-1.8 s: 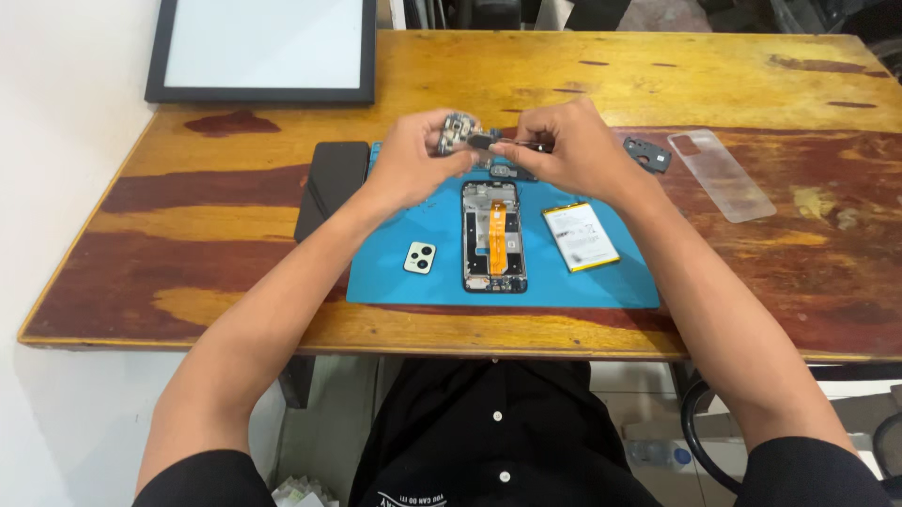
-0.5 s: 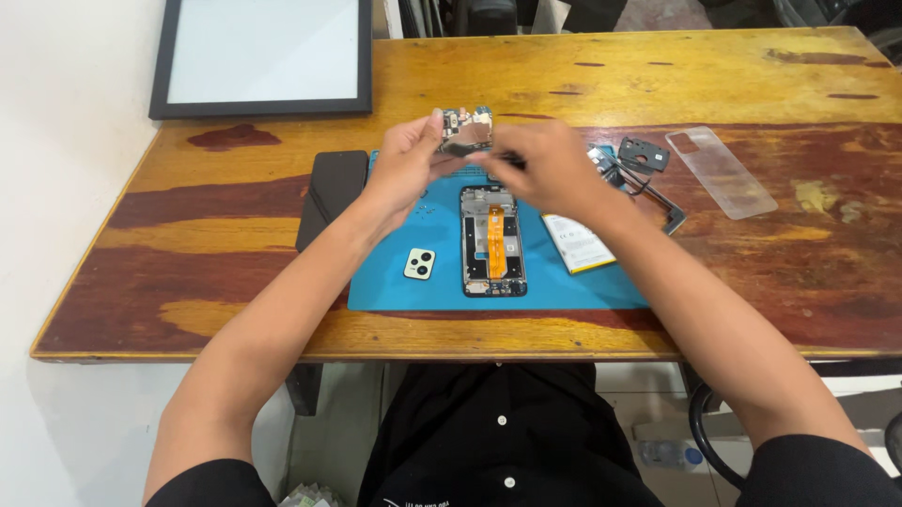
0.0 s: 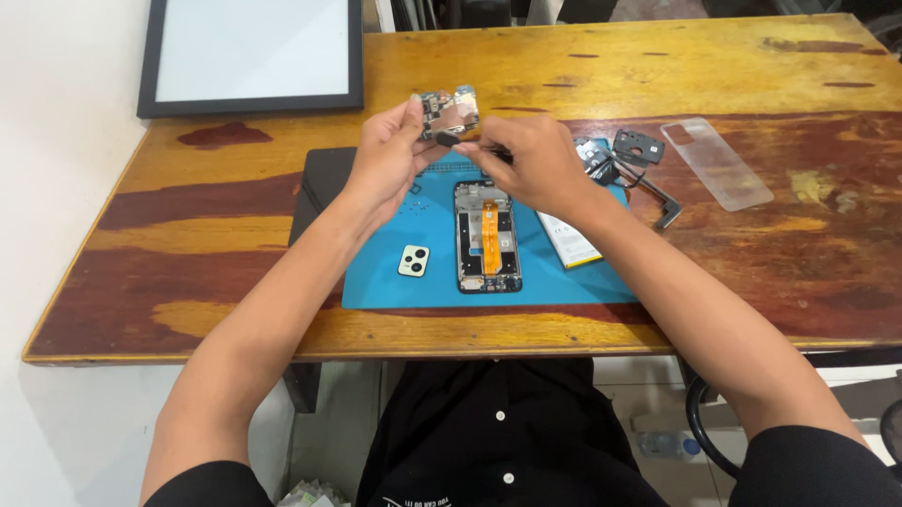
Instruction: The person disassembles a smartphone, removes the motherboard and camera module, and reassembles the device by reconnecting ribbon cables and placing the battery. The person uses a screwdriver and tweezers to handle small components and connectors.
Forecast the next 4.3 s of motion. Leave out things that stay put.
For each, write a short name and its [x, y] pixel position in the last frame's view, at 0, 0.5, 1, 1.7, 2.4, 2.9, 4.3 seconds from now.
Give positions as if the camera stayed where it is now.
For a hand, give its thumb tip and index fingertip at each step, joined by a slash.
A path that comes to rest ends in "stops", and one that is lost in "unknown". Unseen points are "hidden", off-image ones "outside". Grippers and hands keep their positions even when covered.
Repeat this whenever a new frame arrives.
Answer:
phone motherboard with copper shield: [448, 114] [448, 116] [455, 130] [459, 129] [466, 132] [468, 143] [427, 155]
black cleaning brush: [490, 148] [511, 143] [507, 132] [523, 133] [509, 137] [516, 134] [471, 171]
left hand: [416, 98]/[452, 107] [419, 100]/[449, 110] [435, 110]/[461, 127] [436, 111]/[465, 125] [445, 117]/[474, 129] [453, 121]/[480, 131] [357, 81]/[446, 130]
right hand: [462, 152]/[495, 154] [479, 146]/[516, 151] [480, 129]/[519, 145] [492, 139]/[531, 149] [476, 139]/[512, 146] [482, 135]/[523, 142] [452, 181]/[481, 182]

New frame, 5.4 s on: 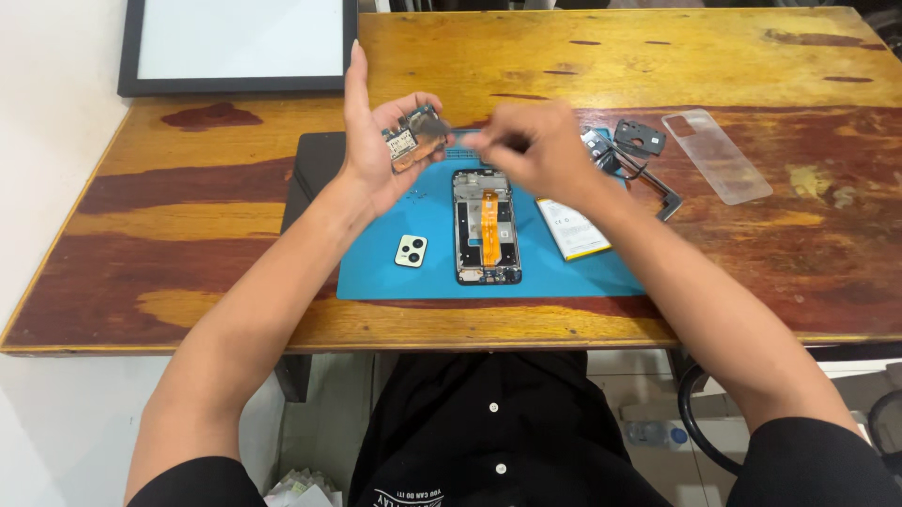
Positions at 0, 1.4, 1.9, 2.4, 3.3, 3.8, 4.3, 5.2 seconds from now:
phone motherboard with copper shield: [416, 139] [415, 130] [419, 137] [413, 138] [430, 149] [431, 149] [433, 143] [435, 119]
black cleaning brush: [479, 134] [448, 170] [451, 153] [494, 125] [571, 177] [570, 175] [567, 177] [581, 181]
left hand: [348, 51]/[436, 107] [335, 57]/[432, 95] [344, 63]/[433, 109] [347, 55]/[432, 104] [380, 65]/[453, 118] [380, 65]/[455, 118] [391, 75]/[448, 122] [455, 123]/[453, 117]
right hand: [469, 145]/[489, 150] [443, 178]/[481, 182] [449, 170]/[479, 167] [480, 137]/[502, 135] [542, 179]/[561, 162] [545, 174]/[554, 154] [538, 177]/[557, 153] [570, 185]/[564, 154]

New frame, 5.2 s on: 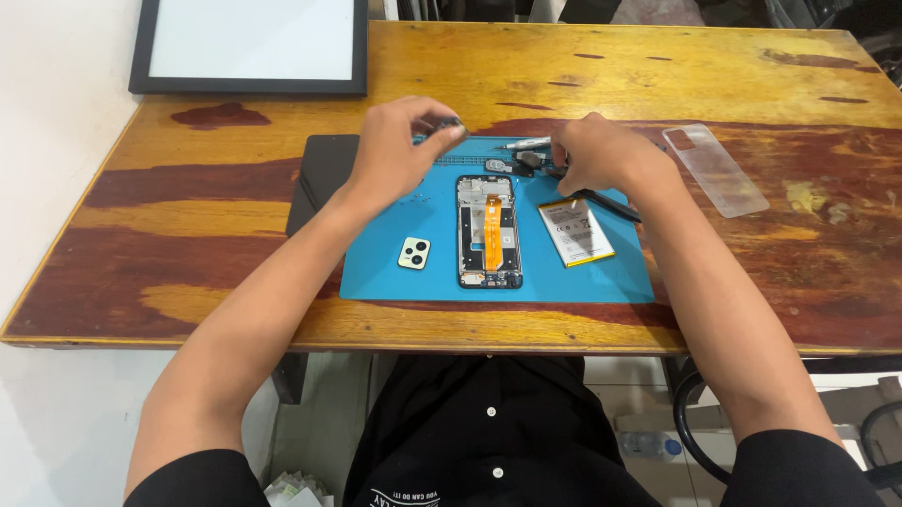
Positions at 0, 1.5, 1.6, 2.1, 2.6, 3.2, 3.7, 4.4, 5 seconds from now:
phone motherboard with copper shield: [440, 127] [423, 145] [425, 148] hidden hidden hidden [423, 141] stops
black cleaning brush: [581, 190] [539, 171] [544, 168] [511, 174] [525, 170] [523, 168] [528, 166] [529, 164] [525, 172]
left hand: [459, 132]/[457, 125] [419, 157]/[420, 145] [425, 162]/[425, 151] [463, 226]/[461, 151] [469, 242]/[471, 168] [473, 243]/[476, 169] [473, 243]/[468, 158] [472, 246]/[464, 134] [471, 246]/[467, 145]
right hand: [571, 194]/[564, 163] [527, 175]/[527, 165] [530, 179]/[521, 160] [514, 178]/[509, 173] [525, 179]/[527, 176] [519, 179]/[516, 172] [528, 173]/[523, 161] [537, 163]/[533, 163] [535, 176]/[548, 170]

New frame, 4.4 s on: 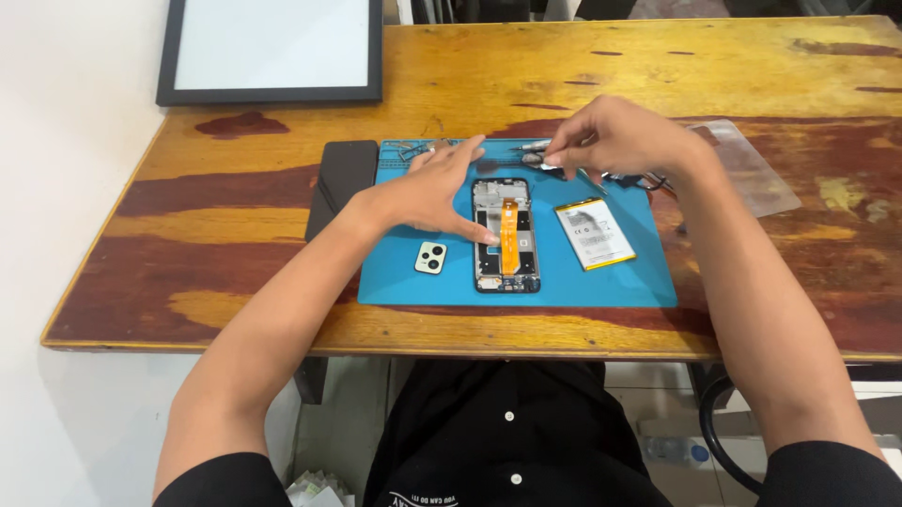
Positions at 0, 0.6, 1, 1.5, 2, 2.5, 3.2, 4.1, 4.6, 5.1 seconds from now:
black cleaning brush: [543, 165] [539, 173] [552, 168] [566, 161] [557, 154] [524, 179] [532, 177] [534, 147] [546, 156] [553, 170]
left hand: [486, 249]/[476, 137] [485, 249]/[480, 147] [487, 247]/[479, 153] [480, 248]/[477, 161] [480, 247]/[479, 160] [482, 248]/[476, 161] [482, 248]/[470, 153] stops
right hand: [551, 164]/[547, 164] [549, 177]/[563, 171] [554, 170]/[574, 175] [571, 165]/[593, 155] [560, 157]/[581, 145] [530, 184]/[553, 189] [535, 185]/[556, 182] [543, 154]/[565, 141] [549, 164]/[568, 147] [562, 177]/[574, 166]

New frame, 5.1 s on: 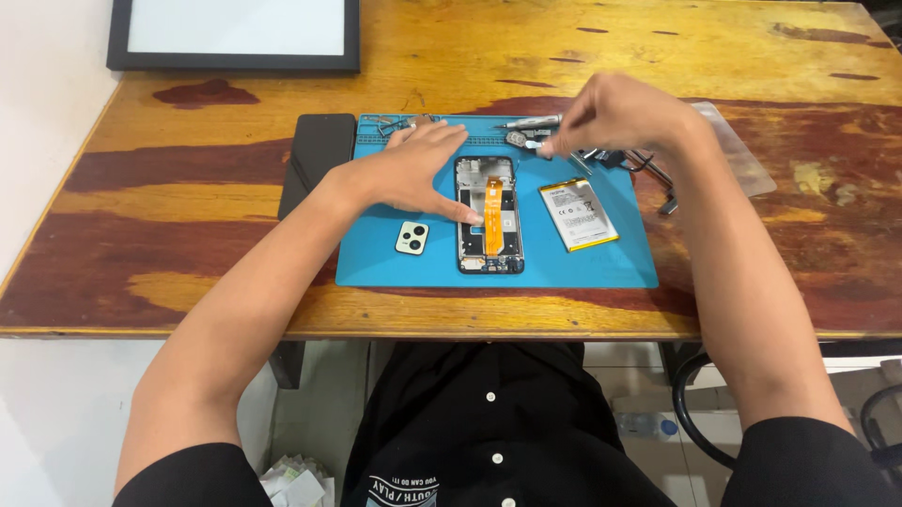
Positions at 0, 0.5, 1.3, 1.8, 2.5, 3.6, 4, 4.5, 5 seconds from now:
black cleaning brush: [543, 149] [552, 148] [546, 96] [521, 209] [527, 222] [541, 49] [525, 77] [514, 195] [519, 235]
silver precision screwdriver: [536, 121] [536, 121] [536, 121] [536, 121] [536, 121] [440, 127] [423, 148] [346, 180] [343, 177]
left hand: [469, 227]/[459, 133] [471, 229]/[458, 133] [469, 225]/[462, 130] [489, 227]/[498, 141] [491, 240]/[492, 154] [491, 127]/[488, 130] [448, 159]/[434, 163] [366, 181]/[337, 185] [470, 193]/[451, 136]
right hand: [552, 157]/[564, 146] [561, 158]/[573, 148] [547, 86]/[581, 111] [529, 199]/[536, 209] [539, 218]/[553, 221] [492, 98]/[532, 72] [502, 113]/[527, 134] [521, 203]/[542, 217] [527, 235]/[543, 244]

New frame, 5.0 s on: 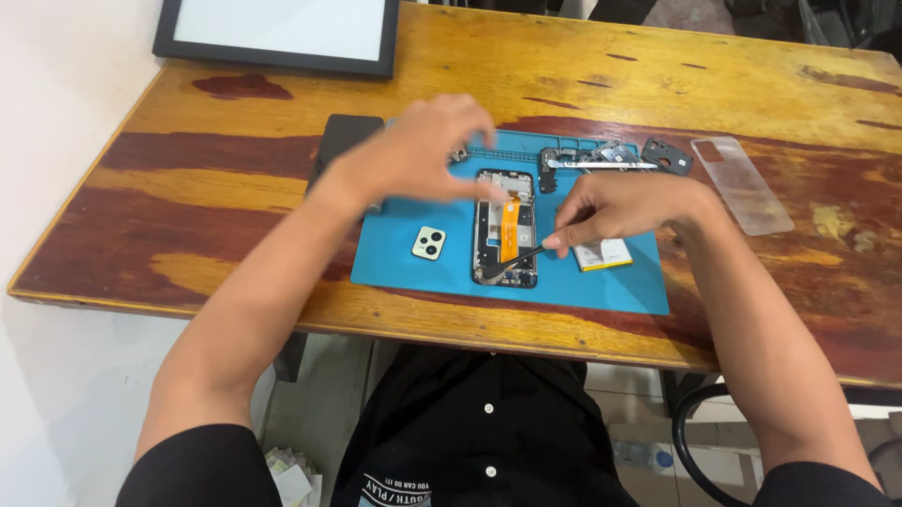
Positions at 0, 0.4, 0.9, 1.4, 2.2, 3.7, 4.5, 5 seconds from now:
black cleaning brush: [540, 249] [581, 242] [591, 232] [555, 250] [539, 241] [571, 176] stops
left hand: [497, 203]/[483, 146] [503, 267]/[519, 170] [504, 271]/[511, 166] [506, 270]/[508, 160] [503, 267]/[512, 162] [444, 157]/[434, 107] [475, 225]/[495, 170] [444, 154]/[434, 120]
right hand: [549, 250]/[562, 260] [586, 243]/[599, 245] [600, 234]/[602, 236] [570, 253]/[574, 260] [554, 239]/[563, 248] [576, 189]/[586, 178] [514, 216]/[509, 206] [522, 205]/[528, 187]

